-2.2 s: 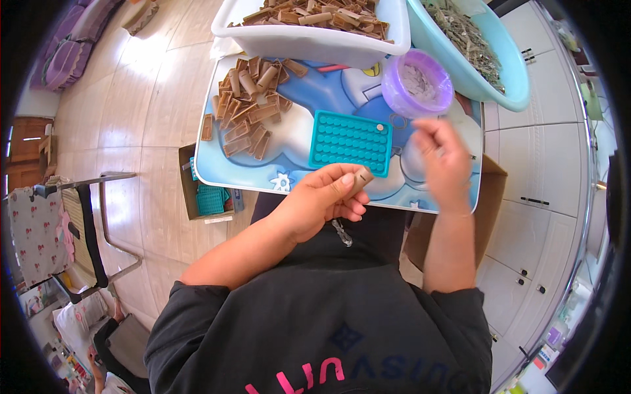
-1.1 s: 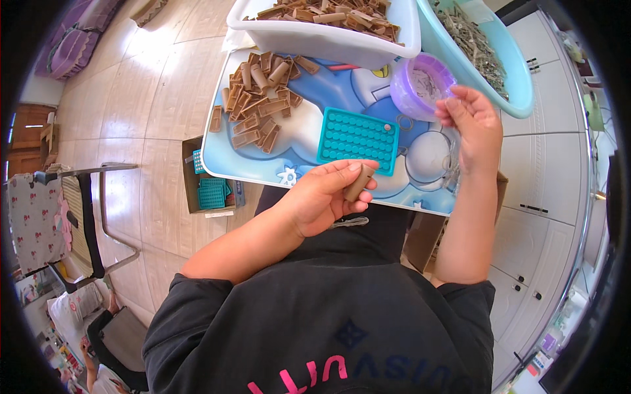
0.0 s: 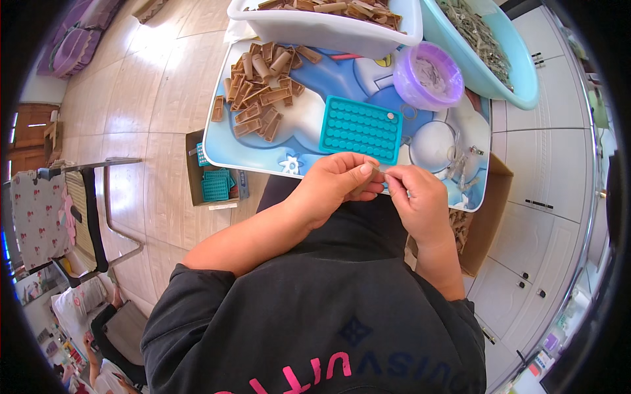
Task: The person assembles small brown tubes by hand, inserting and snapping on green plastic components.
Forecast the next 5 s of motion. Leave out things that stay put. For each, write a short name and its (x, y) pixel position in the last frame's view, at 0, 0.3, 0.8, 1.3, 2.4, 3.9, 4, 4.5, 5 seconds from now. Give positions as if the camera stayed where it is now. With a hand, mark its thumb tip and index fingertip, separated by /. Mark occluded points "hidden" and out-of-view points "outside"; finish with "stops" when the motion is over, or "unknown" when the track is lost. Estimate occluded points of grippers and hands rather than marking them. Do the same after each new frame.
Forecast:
brown tube with LED string: (369, 179) (363, 180) (365, 179) (371, 182) (372, 185) (375, 183) (377, 179) (376, 171) (383, 186)
small clear plastic tab: (385, 183) (404, 171) (390, 169) hidden hidden hidden hidden hidden hidden
left hand: (367, 163)/(378, 166) (365, 160)/(379, 168) (360, 156)/(382, 165) (364, 157)/(386, 166) (364, 162)/(382, 167) (369, 159)/(383, 162) (368, 158)/(381, 155) (371, 175)/(383, 154) (370, 181)/(379, 169)
right hand: (389, 182)/(390, 175) (403, 171)/(405, 169) (397, 172)/(402, 169) (385, 174)/(387, 172) (386, 172)/(387, 170) (386, 169)/(387, 168) (399, 172)/(398, 162) (379, 190)/(375, 176) (382, 196)/(397, 181)

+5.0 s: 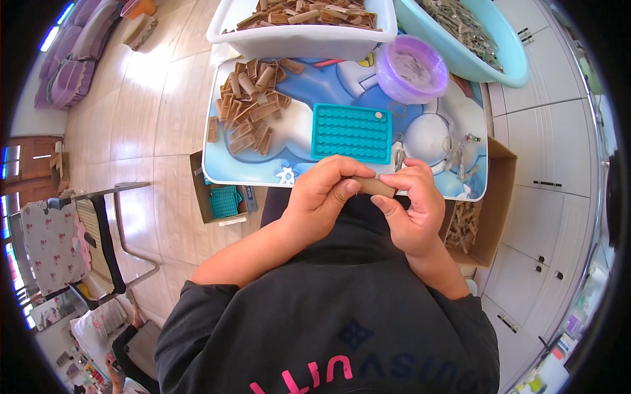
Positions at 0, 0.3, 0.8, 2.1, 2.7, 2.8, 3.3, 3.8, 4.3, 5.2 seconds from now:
brown tube with LED string: (373, 186) (422, 183) hidden hidden hidden hidden hidden hidden hidden hidden
brown half-tube shell: (242, 144) (242, 144) (242, 144) (242, 144) (242, 144) (242, 144) (242, 144) (242, 144) (242, 144) (266, 153)
green circuit board with LED string: hidden hidden hidden (356, 151) (366, 175) (366, 177) (364, 180) (362, 181) (363, 182) (384, 186)
left hand: (359, 183)/(367, 170) (368, 183)/(381, 173) (374, 195)/(380, 182) (357, 157)/(371, 163) (361, 184)/(364, 185) (360, 186)/(364, 186) (364, 193)/(361, 192) (364, 194)/(364, 195) (361, 198)/(355, 183) (257, 161)/(254, 151)
right hand: (374, 196)/(386, 180) (428, 192)/(432, 183) (491, 203)/(495, 199) (370, 211)/(372, 197) (378, 176)/(376, 165) (379, 178)/(377, 167) (377, 186)/(374, 174) (372, 184)/(374, 174) (374, 182)/(377, 175) (386, 177)/(377, 175)

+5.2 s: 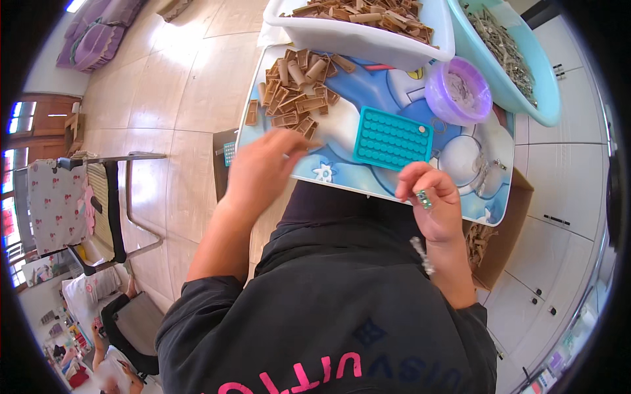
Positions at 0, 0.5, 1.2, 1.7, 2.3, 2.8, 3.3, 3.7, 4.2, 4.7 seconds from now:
brown half-tube shell: (310, 146) (386, 163) (393, 193) (389, 193) (391, 187) (381, 164) (374, 152) (366, 149) (365, 154) (359, 144)
green circuit board with LED string: (423, 200) (406, 201) (397, 183) (394, 184) (393, 180) (380, 159) (373, 148) (363, 144) (363, 150) (357, 140)
left hand: (298, 153)/(297, 141) (385, 169)/(388, 154) (390, 182)/(404, 171) (390, 181)/(402, 173) (388, 176)/(401, 171) (377, 156)/(384, 152) (364, 142)/(372, 137) (351, 138)/(361, 132) (348, 143)/(360, 135) (339, 134)/(351, 127)
right hand: (427, 192)/(419, 188) (413, 195)/(407, 193) (405, 181)/(407, 173) (401, 183)/(406, 177) (403, 182)/(409, 181) (376, 194)/(407, 171) (363, 193)/(393, 157) (390, 180)/(389, 174) (416, 166)/(409, 168) (376, 205)/(377, 207)

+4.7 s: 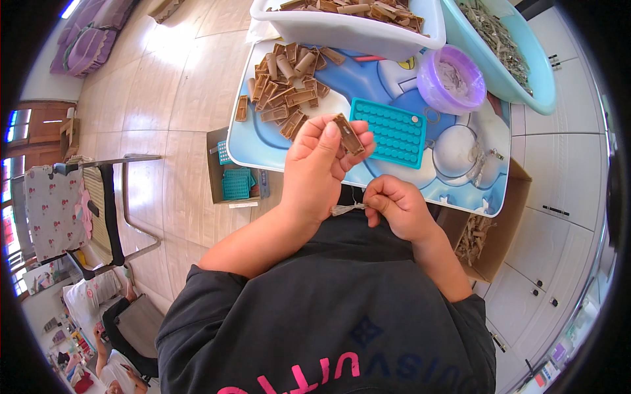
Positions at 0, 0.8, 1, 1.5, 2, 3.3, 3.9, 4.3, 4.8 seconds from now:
brown half-tube shell: (348, 135) (360, 144) (363, 148) (363, 145) (360, 149) (359, 162) (357, 178) (350, 193) hidden
green circuit board with LED string: (346, 131) (359, 140) (362, 143) (363, 141) (361, 146) (360, 156) (360, 171) (353, 188) hidden
teal plastic battery tray: (389, 132) (389, 132) (389, 132) (389, 132) (389, 132) (388, 133) (399, 116) (263, 141) (209, 182)
left hand: (327, 126)/(339, 119) (349, 136)/(353, 130) (351, 135)/(357, 131) (352, 130)/(358, 127) (354, 139)/(361, 131) (353, 149)/(365, 144) (351, 164)/(365, 158) (346, 179)/(359, 176) (350, 192)/(353, 172)
right hand: (369, 198)/(370, 200) (374, 172)/(389, 170) (378, 168)/(389, 167) (375, 170)/(378, 159) (364, 176)/(364, 165) (396, 164)/(404, 157) (428, 142)/(436, 141) (300, 148)/(311, 138) (222, 184)/(224, 178)

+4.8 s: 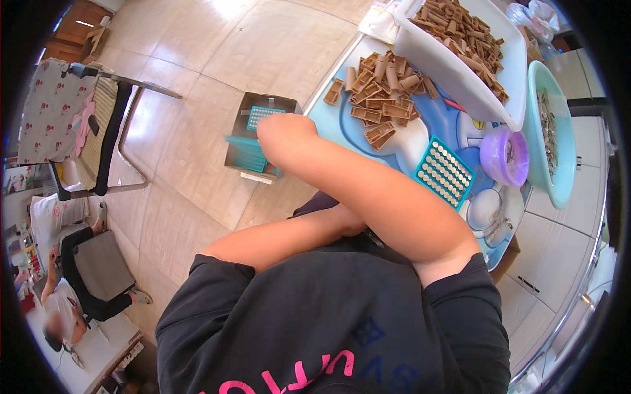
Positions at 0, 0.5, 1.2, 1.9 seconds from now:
brown half-tube shell: hidden hidden (407, 211) (423, 205)
green circuit board with LED string: hidden hidden (412, 207) (427, 201)
teal plastic battery tray: (245, 144) (236, 141) (260, 154) (260, 154)
left hand: (397, 212)/(403, 195) (391, 213)/(397, 196) (410, 198)/(418, 199) (428, 191)/(431, 195)
right hand: (274, 154)/(276, 149) (262, 150)/(258, 145) (467, 140)/(466, 132) (454, 206)/(459, 201)

